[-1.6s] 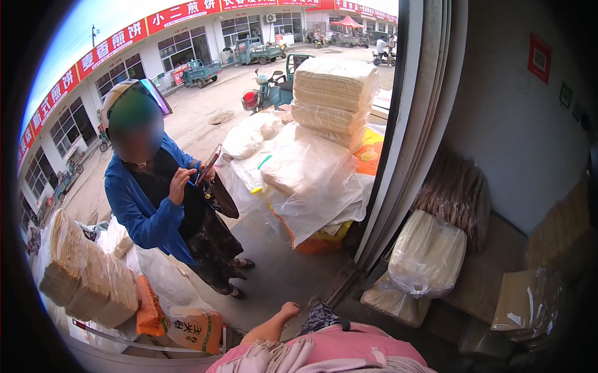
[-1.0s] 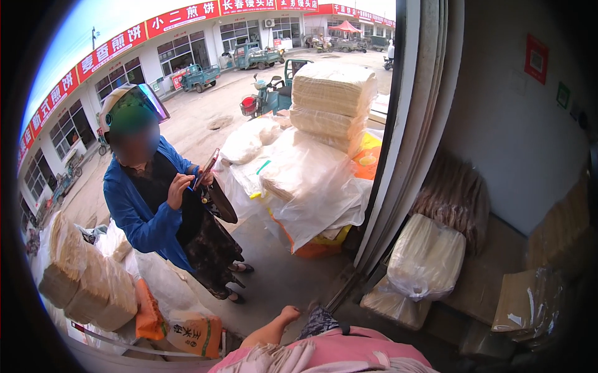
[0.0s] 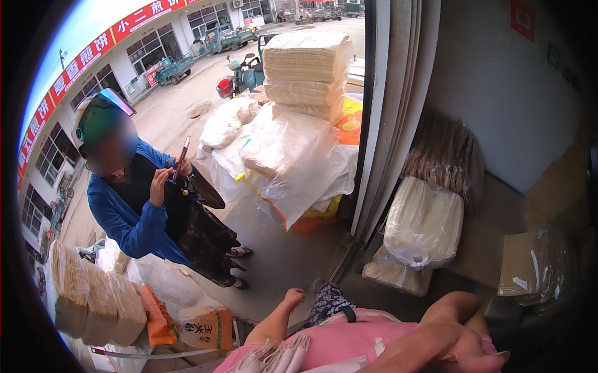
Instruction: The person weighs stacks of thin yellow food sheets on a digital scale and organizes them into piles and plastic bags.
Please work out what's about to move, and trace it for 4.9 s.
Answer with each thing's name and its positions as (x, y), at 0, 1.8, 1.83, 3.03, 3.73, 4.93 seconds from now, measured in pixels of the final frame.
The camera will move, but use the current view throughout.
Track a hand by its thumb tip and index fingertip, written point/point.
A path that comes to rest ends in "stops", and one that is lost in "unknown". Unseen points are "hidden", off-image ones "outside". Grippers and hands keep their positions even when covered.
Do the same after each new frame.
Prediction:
left hand: (306, 296)/(306, 292) (469, 355)/(469, 354) (471, 355)/(470, 354) (535, 341)/(534, 341) unknown
right hand: (509, 342)/outside outside outside unknown

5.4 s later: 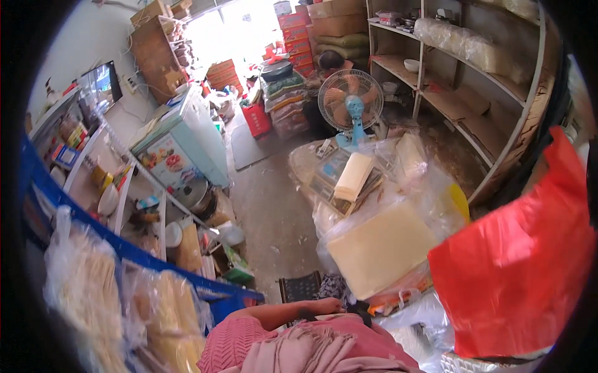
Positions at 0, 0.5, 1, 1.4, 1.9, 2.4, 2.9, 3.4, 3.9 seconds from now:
thin yellow food sheet: (381, 250) (381, 250) (381, 250) (381, 250) (381, 250) (383, 253) (378, 252) (363, 258) (364, 259)
left hand: (344, 311)/(338, 311) (332, 273)/(331, 274) (328, 282)/(330, 282) (317, 280)/(321, 280) (334, 258)/(338, 259) (351, 249)/(363, 247) (352, 248)/(361, 246) (341, 249)/(345, 247) (351, 261)/(362, 250)
right hand: (379, 331)/(384, 326) (367, 305)/(377, 306) (340, 321)/(362, 324) (341, 316)/(359, 321) (360, 308)/(369, 306) (313, 279)/(315, 277) (362, 253)/(372, 245) (354, 286)/(358, 279) (369, 274)/(390, 275)

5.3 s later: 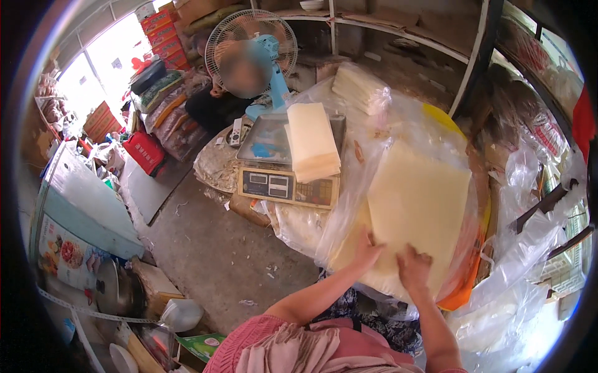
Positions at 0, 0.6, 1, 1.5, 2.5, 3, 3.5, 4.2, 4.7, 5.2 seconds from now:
thin yellow food sheet: (392, 224) (311, 142) (312, 135) stops
thin yellow food sheet: hidden (408, 223) (408, 223) (411, 222) (451, 195) (414, 244) (417, 212) (445, 206) (400, 240) (398, 243)
left hand: (384, 243)/(370, 217) (311, 154)/(303, 135) (348, 216)/(348, 193) (346, 272)/(341, 244) (393, 266)/(390, 238) (346, 259)/(353, 258) (383, 243)/(384, 223) (384, 267)/(388, 231) (360, 257)/(364, 239) (366, 262)/(374, 238)
right hand: (401, 259)/(410, 243) (388, 296)/(400, 272) (408, 295)/(405, 275) (356, 274)/(361, 260) (467, 240)/(465, 218) (453, 291)/(444, 282) (442, 253)/(448, 245) (435, 255)/(439, 237) (416, 276)/(417, 270) (407, 281)/(417, 251)

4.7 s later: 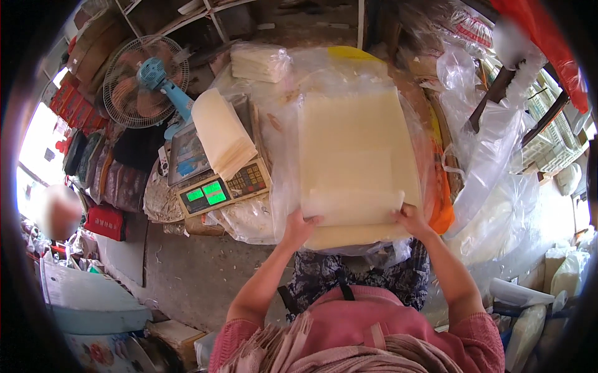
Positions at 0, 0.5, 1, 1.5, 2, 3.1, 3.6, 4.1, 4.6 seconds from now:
thin yellow food sheet: (352, 188) (352, 192) (359, 187) (356, 174) (295, 136) (227, 133) (221, 130) stops
thin yellow food sheet: hidden hidden hidden hidden (369, 157) (369, 157) (353, 165) (381, 98) (359, 171)
left hand: (323, 221)/(318, 201) (333, 222)/(328, 197) (333, 185)/(321, 166) (349, 189)/(337, 171) (296, 173)/(262, 144) (251, 128)/(240, 116) (322, 241)/(328, 231) (352, 239)/(347, 210) (310, 220)/(315, 209)
right hand: (388, 215)/(387, 209) (382, 224)/(377, 191) (389, 190)/(398, 181) (383, 182)/(387, 162) (350, 178)/(357, 151) (363, 227)/(357, 219) (354, 211)/(356, 206) (430, 128)/(427, 116) (391, 241)/(378, 231)

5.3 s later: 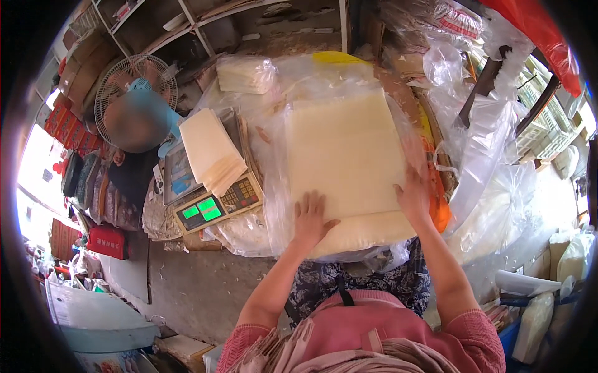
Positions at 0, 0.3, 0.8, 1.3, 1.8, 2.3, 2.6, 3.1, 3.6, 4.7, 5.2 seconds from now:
thin yellow food sheet: (346, 157) (349, 161) (348, 207) (343, 188) (351, 192) (325, 187) (207, 116) (214, 145) stops
thin yellow food sheet: hidden hidden hidden hidden hidden (336, 170) (336, 170) (336, 170) (336, 183) (340, 137) (342, 175)
left hand: (337, 220)/(322, 196) (309, 216)/(305, 204) (313, 233)/(310, 218) (328, 224)/(323, 202) (337, 193)/(322, 174) (332, 211)/(313, 193) (217, 142)/(191, 126) (217, 156)/(208, 141) (272, 221)/(274, 211) (347, 239)/(336, 210) (306, 232)/(307, 226)
right hand: (397, 184)/(404, 169) (360, 207)/(362, 184) (385, 230)/(380, 222) (376, 206)/(381, 176) (385, 188)/(393, 180) (350, 226)/(356, 206) (366, 223)/(368, 205) (351, 239)/(346, 230) (333, 239)/(336, 239) (399, 185)/(387, 174) (394, 212)/(397, 205)

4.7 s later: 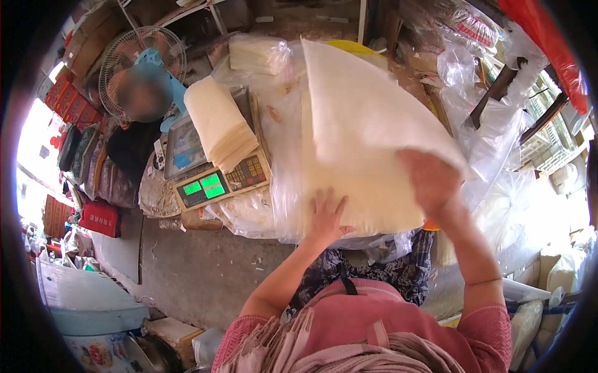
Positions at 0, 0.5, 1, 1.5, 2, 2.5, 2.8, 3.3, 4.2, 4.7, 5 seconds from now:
thin yellow food sheet: (374, 117) (366, 156) (360, 140) (368, 144) (354, 184) (361, 180) (383, 185) (369, 174) (366, 187) (226, 99) (220, 111)
left hand: (351, 226)/(342, 197) (311, 217)/(312, 210) (339, 208)/(330, 184) (320, 197)/(321, 179) (309, 203)/(288, 181) (339, 211)/(332, 184) (321, 202)/(324, 189) (328, 180)/(325, 163) (337, 208)/(330, 182) (228, 123)/(202, 104) (210, 123)/(198, 108)
right hand: (417, 173)/(407, 161) (406, 201)/(409, 194) (368, 141)/(367, 137) (366, 178)/(365, 162) (383, 217)/(374, 203) (383, 194)/(396, 173) (387, 216)/(386, 186) (373, 175)/(383, 161) (360, 190)/(365, 170) outside (398, 279)/(340, 263)

